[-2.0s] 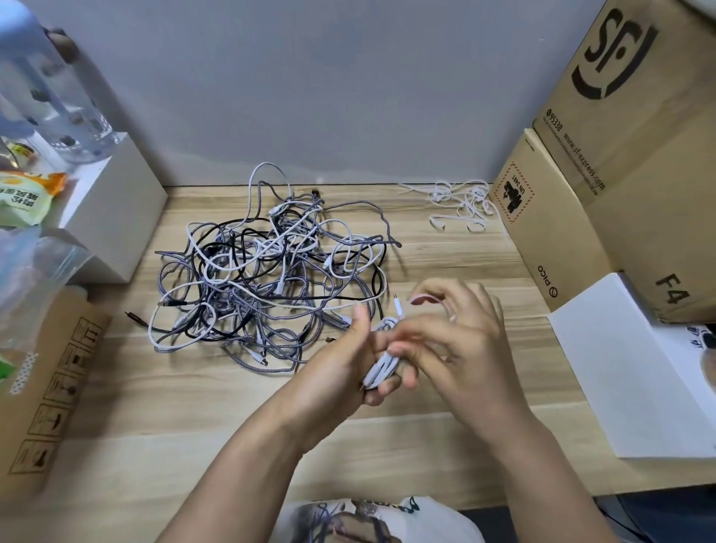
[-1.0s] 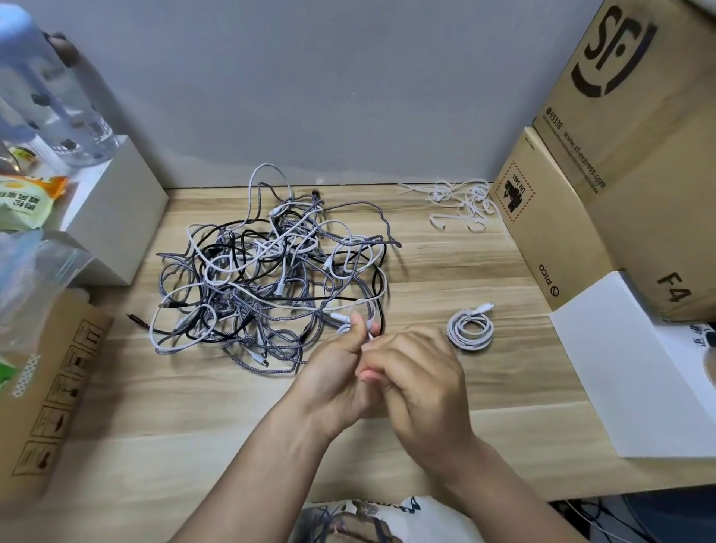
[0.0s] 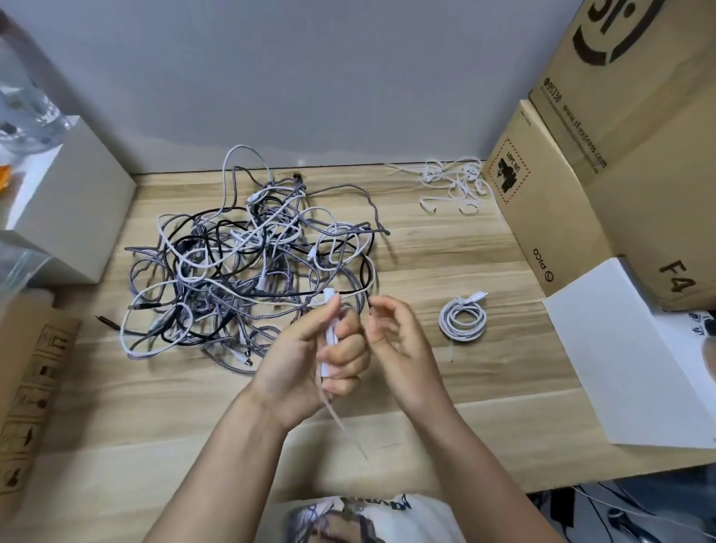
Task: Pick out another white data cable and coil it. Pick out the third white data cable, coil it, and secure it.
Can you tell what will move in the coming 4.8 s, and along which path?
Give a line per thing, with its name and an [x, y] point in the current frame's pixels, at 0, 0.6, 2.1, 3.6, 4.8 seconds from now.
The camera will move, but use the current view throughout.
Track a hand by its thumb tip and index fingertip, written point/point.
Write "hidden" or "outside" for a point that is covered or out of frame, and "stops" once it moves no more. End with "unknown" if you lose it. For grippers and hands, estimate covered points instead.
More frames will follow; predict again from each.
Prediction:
small coiled white cable: [329, 336] [410, 315] [467, 322] stops
white data cable: [244, 298] [244, 298] [314, 329] [356, 327] [344, 327]
left hand: [351, 293]/[345, 331] [394, 312]/[399, 309] [318, 319]/[342, 335] [394, 354]/[392, 378] [258, 384]/[296, 332]
right hand: [360, 313]/[362, 305] [414, 312]/[408, 330] [331, 332]/[342, 331] [353, 280]/[342, 312] [379, 337]/[373, 348]

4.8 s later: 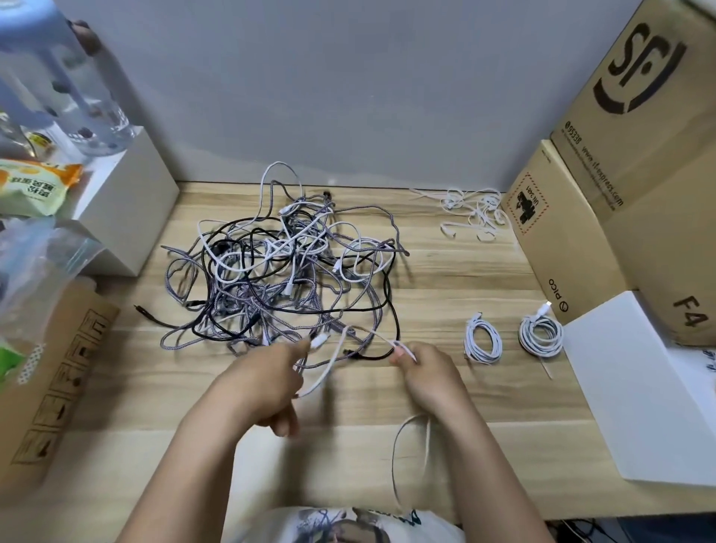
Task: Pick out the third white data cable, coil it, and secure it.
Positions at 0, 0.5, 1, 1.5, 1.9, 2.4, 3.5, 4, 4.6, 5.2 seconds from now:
white data cable: [364, 336] [368, 360] [364, 337] [354, 335] [346, 365] [348, 362] [352, 328] [365, 365] [331, 300] [388, 340]
left hand: [284, 378]/[320, 335] [344, 339]/[364, 325] [374, 332]/[368, 357] [334, 263]/[389, 264] [328, 261]/[376, 270] [383, 323]/[400, 338] [374, 300]/[381, 263] [402, 330]/[400, 400] [336, 248]/[366, 223] [404, 321]/[411, 363]
right hand: [397, 348]/[390, 359] [345, 367]/[346, 336] [373, 326]/[366, 345] [331, 349]/[346, 379] [325, 365]/[331, 375] [338, 382]/[349, 379] [339, 371]/[341, 354] [362, 355]/[389, 335] [338, 351]/[351, 380] [389, 352]/[415, 343]

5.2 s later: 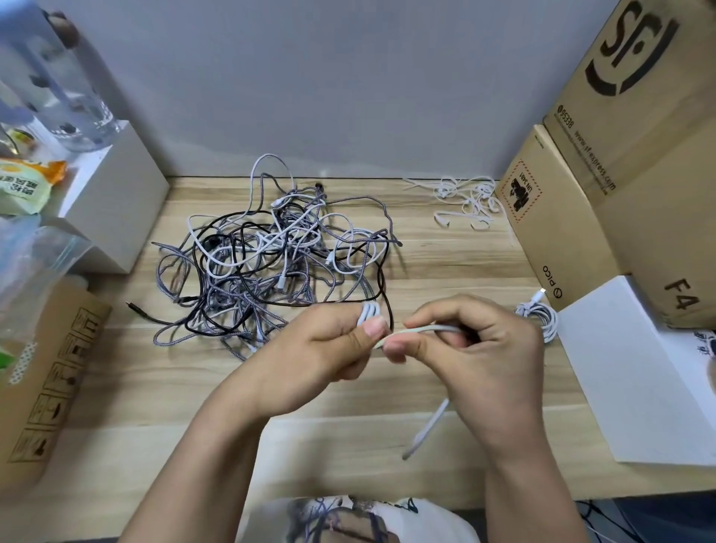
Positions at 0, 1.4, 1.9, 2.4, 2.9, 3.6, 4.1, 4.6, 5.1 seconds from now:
white data cable: [375, 330] [377, 348] [347, 295] [350, 310] [406, 343] [393, 349] [395, 308] [371, 243] [363, 236]
left hand: [390, 311]/[399, 353] [395, 310]/[389, 385] [321, 236]/[345, 241] [365, 276]/[377, 261] [410, 330]/[394, 393] [421, 320]/[389, 389] [417, 275]/[410, 330] [357, 236]/[367, 259] [348, 233]/[357, 252]
right hand: [375, 342]/[401, 332] [383, 345]/[391, 334] [363, 346]/[362, 328] [355, 360]/[375, 372] [360, 360]/[405, 301] [401, 294]/[399, 351] [410, 252]/[423, 320] [414, 173]/[409, 192] [436, 216]/[436, 231]

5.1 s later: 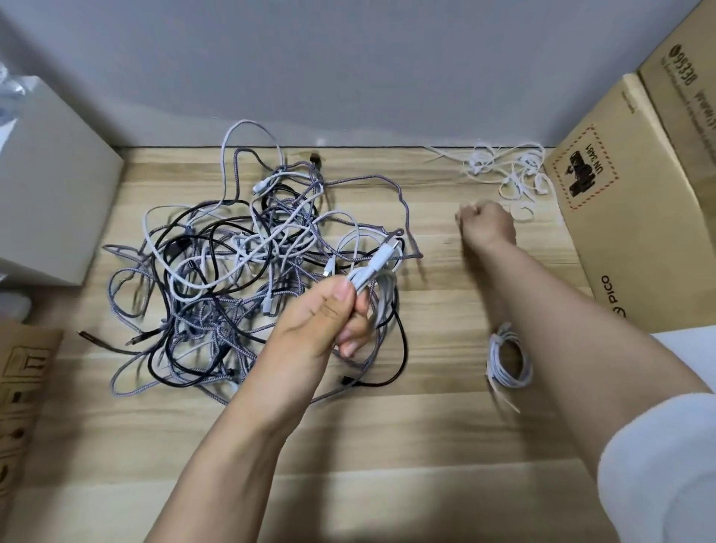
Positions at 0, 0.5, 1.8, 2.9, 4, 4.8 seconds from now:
white data cable: [373, 289] [371, 351] [415, 483] [415, 472] [428, 501] [377, 472]
white zip tie: [462, 213] [522, 257] [418, 448] outside [428, 536] outside
left hand: [350, 285]/[363, 314] [357, 344]/[367, 374] [434, 522]/[425, 485] [440, 488]/[408, 505] [460, 535]/[413, 526] [442, 525]/[431, 532]
right hand: [466, 204]/[465, 221] [440, 374]/[464, 361] outside/[391, 529] outside outside [384, 485]/[392, 507]

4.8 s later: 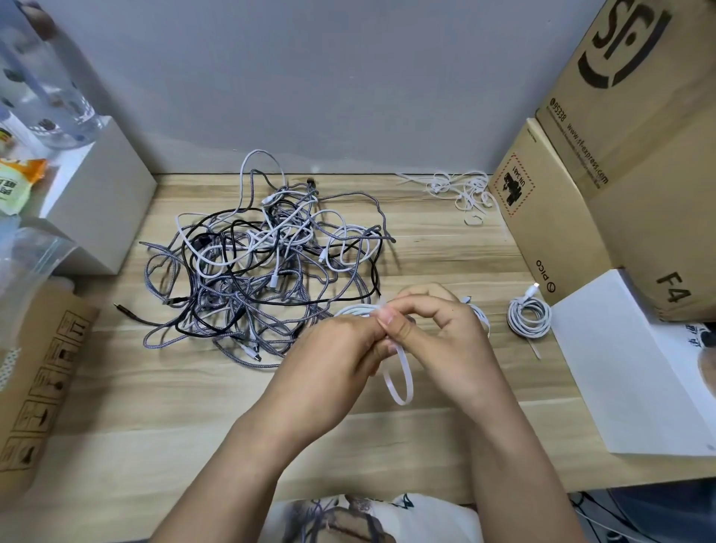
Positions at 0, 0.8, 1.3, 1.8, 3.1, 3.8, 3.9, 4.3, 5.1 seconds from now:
white data cable: [360, 316] [371, 324] [390, 327] hidden [396, 313] [408, 335] [408, 335] [382, 335] [373, 330]
white zip tie: [401, 367] [399, 307] [432, 275] [455, 281] [427, 337] [431, 358] [431, 359] [412, 323] [386, 271]
left hand: [402, 344]/[396, 351] [405, 335]/[384, 360] [405, 319]/[400, 357] [411, 315]/[413, 351] [382, 328]/[405, 345] [401, 360]/[419, 379] [407, 350]/[416, 380] [357, 277]/[408, 354] [349, 292]/[404, 308]
right hand: [364, 308]/[369, 320] [390, 286]/[385, 298] [425, 286]/[419, 300] [445, 286]/[432, 305] [442, 319]/[474, 336] [429, 342]/[456, 348] [427, 338]/[449, 346] [385, 322]/[400, 324] [362, 353]/[367, 321]

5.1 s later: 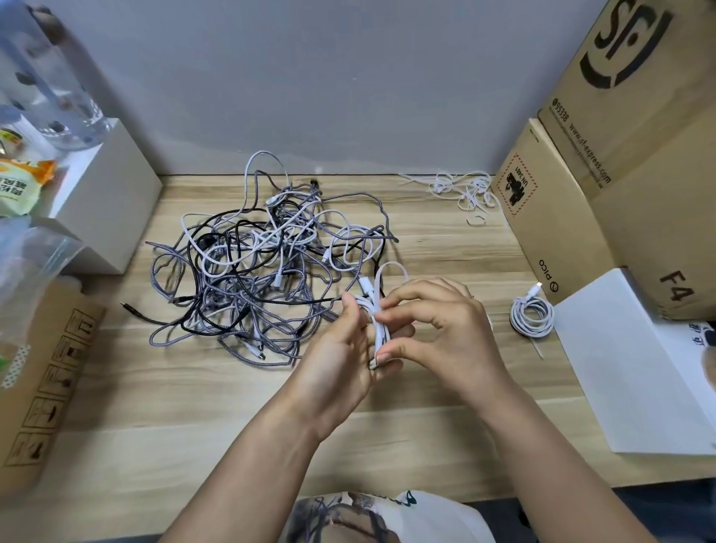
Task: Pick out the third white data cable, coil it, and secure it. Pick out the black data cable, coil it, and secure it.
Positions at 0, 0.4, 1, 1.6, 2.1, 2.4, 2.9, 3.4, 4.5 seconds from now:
small coiled white cable: hidden [475, 320] [475, 320] [475, 320] [475, 320] [475, 320] [498, 299] stops
white data cable: [376, 327] [378, 334] [367, 318] [350, 337] [389, 348] [420, 331] [455, 330] [451, 331] hidden
white zip tie: [389, 269] [390, 270] hidden hidden [349, 410] [384, 359] [460, 372] [435, 347] [517, 367]
left hand: [353, 290]/[407, 306] [372, 299]/[404, 300] [373, 305]/[393, 300] [350, 303]/[360, 311] [377, 306]/[386, 339] [389, 302]/[406, 314] [442, 309]/[448, 324] [440, 350]/[441, 352] [376, 326]/[384, 334]
right hand: [365, 350]/[370, 319] [372, 317]/[375, 319] [374, 330]/[370, 343] [336, 356]/[337, 375] [387, 334]/[371, 334] [414, 313]/[407, 321] [453, 319]/[457, 317] [445, 331]/[443, 311] [383, 284]/[394, 317]

